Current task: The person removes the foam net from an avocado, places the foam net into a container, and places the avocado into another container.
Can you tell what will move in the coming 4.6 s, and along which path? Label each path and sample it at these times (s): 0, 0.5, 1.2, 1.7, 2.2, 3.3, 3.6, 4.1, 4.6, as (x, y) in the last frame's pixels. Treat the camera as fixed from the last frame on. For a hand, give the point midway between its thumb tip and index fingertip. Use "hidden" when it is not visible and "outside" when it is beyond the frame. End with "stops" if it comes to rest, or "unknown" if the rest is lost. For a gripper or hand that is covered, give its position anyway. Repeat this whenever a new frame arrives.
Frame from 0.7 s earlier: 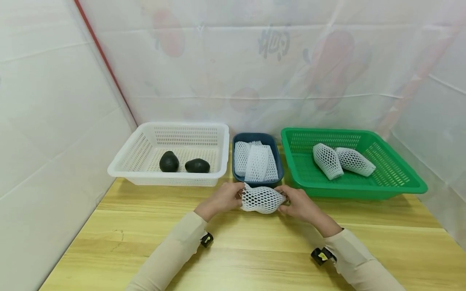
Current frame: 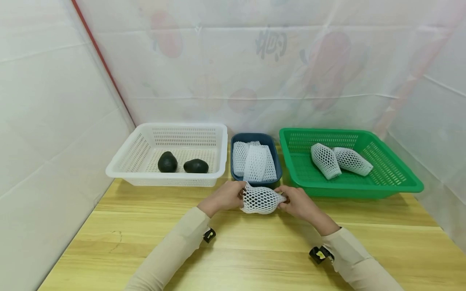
dark green avocado: (261, 200) (260, 200) (257, 199) (253, 200) (251, 201) (250, 201) (249, 201) stops
right hand: (281, 201) (282, 201) (284, 204) (286, 204) (285, 206) (271, 204) (271, 204) (273, 202) (277, 203)

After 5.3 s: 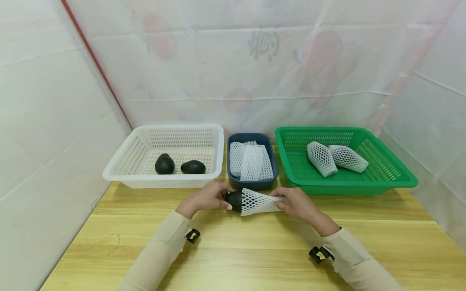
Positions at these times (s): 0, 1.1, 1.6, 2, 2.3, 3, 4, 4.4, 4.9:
dark green avocado: (240, 200) (239, 199) (242, 200) (238, 199) (233, 200) (229, 200) (209, 197) (203, 198) (201, 195)
white foam net: (260, 202) (257, 201) (256, 202) (258, 201) (264, 198) (259, 194) (253, 163) (249, 153) (235, 156)
left hand: (235, 203) (242, 201) (246, 204) (243, 203) (237, 203) (233, 204) (214, 201) (209, 201) (206, 199)
right hand: (277, 203) (265, 201) (263, 202) (266, 198) (271, 196) (269, 191) (264, 162) (258, 152) (254, 155)

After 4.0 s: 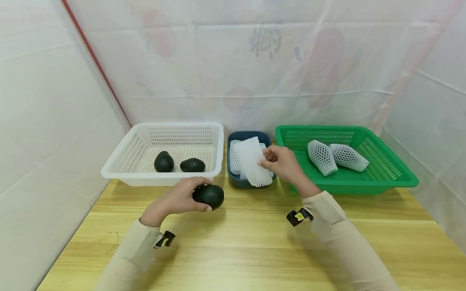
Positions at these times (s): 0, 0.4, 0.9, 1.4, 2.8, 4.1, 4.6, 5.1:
dark green avocado: (208, 196) (203, 197) (201, 194) (200, 192) (173, 159) (157, 168) stops
white foam net: (253, 162) (250, 152) (235, 154) stops
left hand: (214, 200) (209, 200) (206, 198) (204, 193) (177, 158) (194, 165) (213, 165) (226, 166)
right hand: (264, 160) (259, 151) (254, 154) (254, 160) (232, 172) (240, 172) (253, 167) (269, 159)

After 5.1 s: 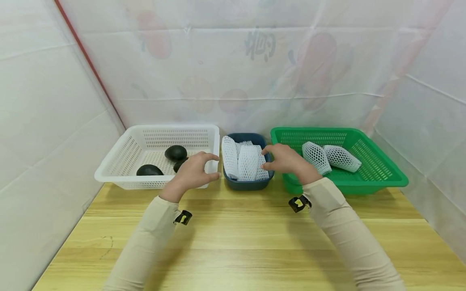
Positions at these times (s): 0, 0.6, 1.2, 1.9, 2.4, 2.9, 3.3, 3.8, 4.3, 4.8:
left hand: (222, 168) (238, 172) (249, 178) (263, 183) (274, 185) (285, 185) (292, 181) (298, 182) stops
right hand: (265, 161) (280, 153) (287, 145) (300, 140) (311, 139) (314, 139) (315, 138) (315, 144) (318, 152) (315, 154)

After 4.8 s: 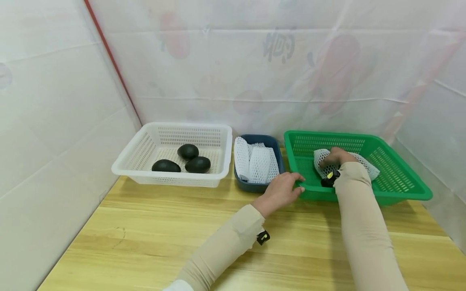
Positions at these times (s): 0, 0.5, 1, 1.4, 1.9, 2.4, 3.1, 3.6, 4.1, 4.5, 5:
avocado in white foam net: (326, 163) (327, 159) (330, 153) (332, 153) (333, 152) (334, 156) (325, 156) (319, 159) (310, 163) (301, 166) (292, 170)
left hand: (310, 186) (310, 186) (310, 186) (308, 188) (302, 186) (292, 185) (276, 187) (265, 188) (256, 190) (251, 191) (246, 195)
right hand: (330, 159) (331, 150) (334, 147) (334, 147) (336, 145) (335, 147) (324, 148) (316, 151) (310, 155) (301, 158) (290, 165)

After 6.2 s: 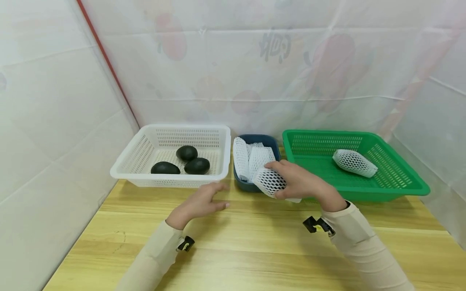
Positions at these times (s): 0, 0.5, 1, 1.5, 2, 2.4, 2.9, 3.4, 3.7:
avocado in white foam net: (275, 184) (267, 193) (260, 199) (257, 203) (255, 206) (255, 205) (257, 201) stops
left hand: (232, 199) (226, 199) (220, 198) (214, 200) (215, 201) (216, 201) (219, 202) (226, 204) (235, 202)
right hand: (273, 182) (267, 192) (261, 199) (257, 204) (256, 207) (257, 205) (259, 204) (266, 203) (272, 203)

